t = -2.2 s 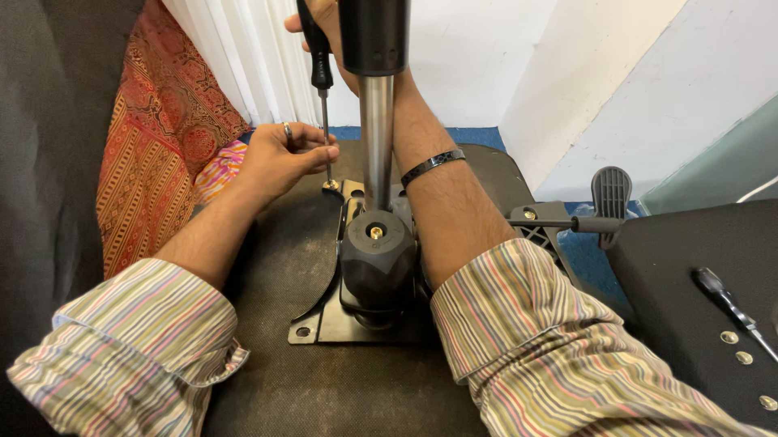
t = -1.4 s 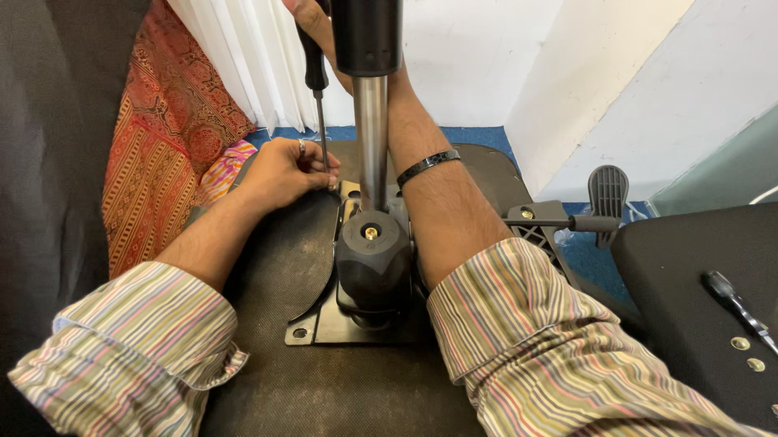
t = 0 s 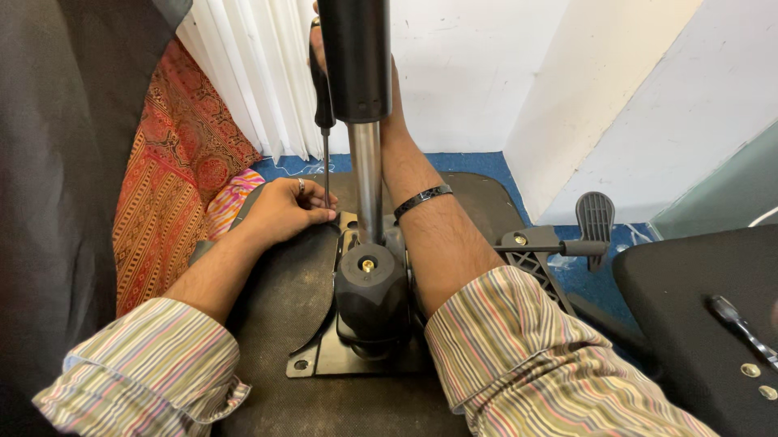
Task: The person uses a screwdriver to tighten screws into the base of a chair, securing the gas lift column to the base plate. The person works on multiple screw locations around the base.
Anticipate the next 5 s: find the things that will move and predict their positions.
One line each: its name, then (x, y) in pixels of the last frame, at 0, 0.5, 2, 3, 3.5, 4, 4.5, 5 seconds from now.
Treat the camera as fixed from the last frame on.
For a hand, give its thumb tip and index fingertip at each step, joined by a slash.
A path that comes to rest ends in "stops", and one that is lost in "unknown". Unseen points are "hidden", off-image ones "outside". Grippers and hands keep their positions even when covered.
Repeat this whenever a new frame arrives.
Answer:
black-handled screwdriver: (325, 123) (343, 118) (347, 120) (334, 119) (340, 115) (348, 117) (342, 118) (337, 119)
left hand: (331, 216)/(332, 203) (338, 211)/(342, 201) (345, 213)/(348, 196) (337, 212)/(337, 199) (339, 213)/(337, 200) (343, 214)/(344, 200) (341, 216)/(338, 202) (341, 215)/(340, 194)
right hand: (320, 43)/(318, 21) (360, 41)/(346, 24) (367, 37)/(359, 45) (317, 55)/(336, 63) (358, 34)/(342, 54) (357, 49)/(359, 68) (369, 44)/(363, 65) (360, 38)/(350, 63)

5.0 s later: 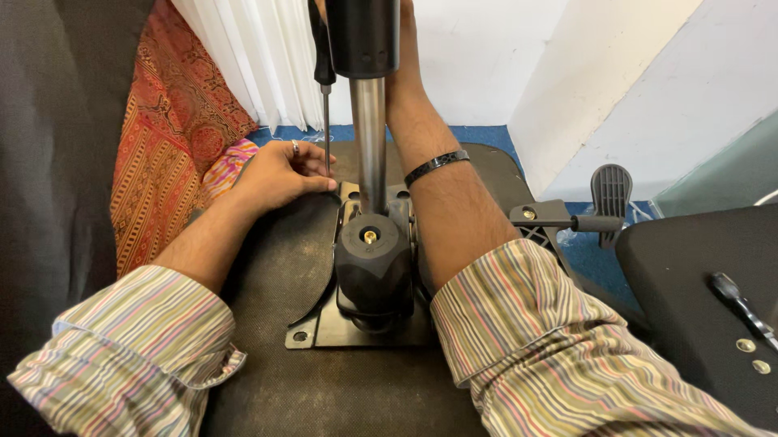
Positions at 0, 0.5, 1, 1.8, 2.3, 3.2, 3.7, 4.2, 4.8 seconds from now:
left hand: (331, 187)/(331, 166) (335, 182)/(327, 175) (330, 183)/(329, 170) (322, 164)/(330, 157) (334, 169)/(336, 160) (329, 174)/(329, 165) (327, 176)/(332, 166) (335, 183)/(332, 168) (330, 185)/(329, 172)
right hand: outside/(338, 18) (371, 5)/(353, 32) outside/(363, 24) (335, 1)/(327, 10) outside/(335, 9) outside outside outside outside/(337, 6)

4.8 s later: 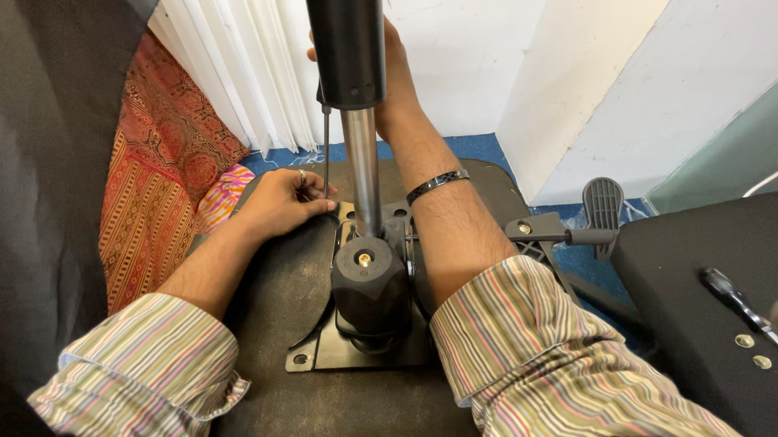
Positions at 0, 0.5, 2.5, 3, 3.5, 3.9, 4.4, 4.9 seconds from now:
black-handled screwdriver: (325, 103) hidden hidden (333, 143) (333, 146) (332, 146) (341, 149) (328, 129)
brass screw with washer: hidden hidden (332, 171) (308, 157) (317, 159) (313, 155) (325, 160) (309, 146)
left hand: (331, 207)/(329, 193) (333, 204)/(330, 200) (324, 169)/(329, 160) (302, 154)/(294, 147) (310, 153)/(298, 151) (309, 157)/(303, 149) (317, 153)/(308, 145) (301, 140)/(305, 147)
right hand: (351, 18)/(330, 39) (335, 26)/(336, 33) unknown

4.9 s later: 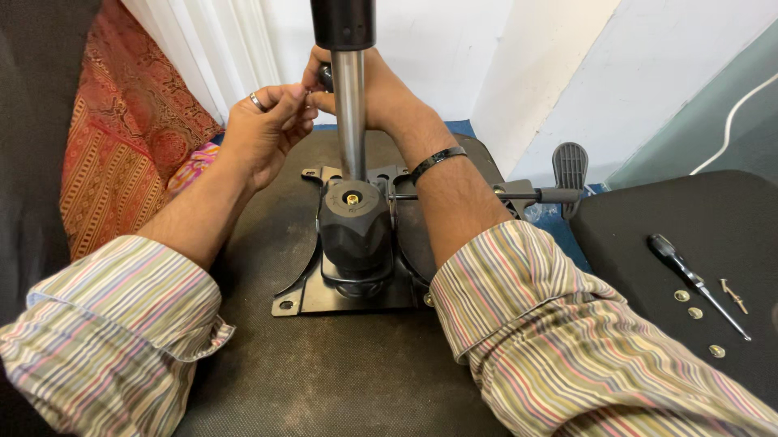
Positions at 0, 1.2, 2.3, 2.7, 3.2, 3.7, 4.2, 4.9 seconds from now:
black-handled screwdriver: (326, 78) outside (671, 243) (674, 207) (686, 101) (525, 199) (544, 216) (514, 179)
brass screw with washer: (308, 93) hidden hidden (676, 271) stops
brass screw with washer: (429, 300) (429, 300) (429, 300) (429, 300) (429, 300) (429, 300) (468, 311) (467, 282)
left hand: (298, 90)/(301, 98) (422, 189)/(404, 191) (420, 193)/(418, 189) (400, 160)/(410, 150) (419, 125)/(391, 133) (487, 318)/(506, 279) (497, 310)/(517, 289) (489, 265)/(499, 265)
right hand: (308, 102)/(317, 90) outside (663, 268)/(668, 253) (756, 161)/outside (727, 5)/(726, 24) (606, 12)/(559, 76) (590, 27)/(617, 34) (546, 16)/(512, 39)

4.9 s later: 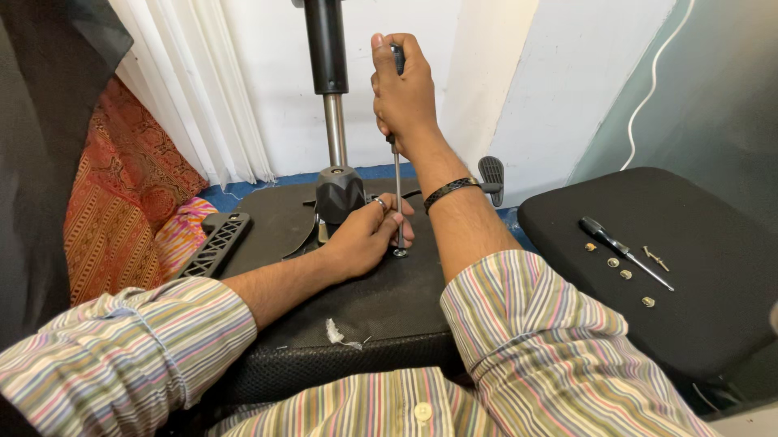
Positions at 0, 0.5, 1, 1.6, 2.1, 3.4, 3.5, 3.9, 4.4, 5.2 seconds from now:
black-handled screwdriver: (394, 142) (401, 142) (409, 140) (409, 139) (418, 138) (406, 137) (413, 137) (428, 139) (417, 139) (409, 136)
left hand: (397, 215)/(407, 218) (404, 216)/(412, 218) (408, 248)/(418, 223) (402, 223)/(414, 215) (409, 213)/(422, 209) (401, 228)/(410, 208) (404, 229)/(413, 209) (411, 226)/(421, 211) (408, 228)/(406, 220) (404, 236)/(409, 216)
right hand: (376, 35)/(372, 55) (403, 35)/(383, 56) (405, 35)/(407, 49) (427, 39)/(407, 52) (441, 42)/(414, 55) (436, 40)/(397, 54) (446, 37)/(403, 54) (466, 43)/(424, 52) (445, 42)/(422, 52) (426, 45)/(404, 45)

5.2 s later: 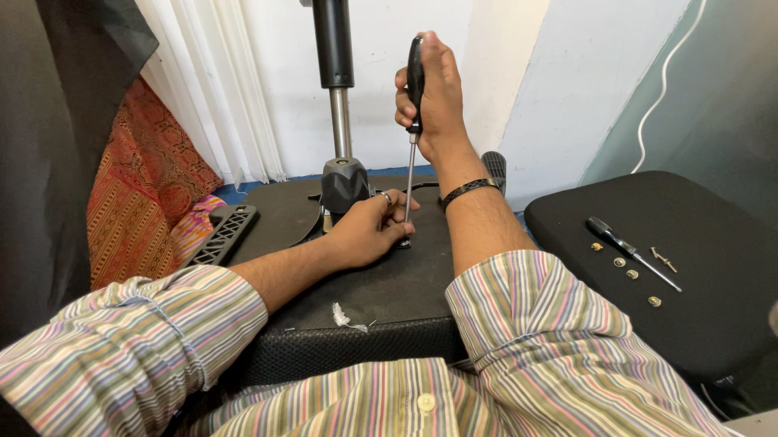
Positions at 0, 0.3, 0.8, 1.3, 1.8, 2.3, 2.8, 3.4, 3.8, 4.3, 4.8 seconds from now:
right hand: (431, 44)/(410, 45) (452, 47)/(418, 49) (439, 50)/(420, 49) (424, 44)/(406, 50) (416, 49)/(413, 44) (418, 48)/(416, 42) (412, 53)/(417, 34) (427, 56)/(424, 34) (427, 58)/(424, 37) (413, 57)/(418, 37) (418, 55)/(411, 36)

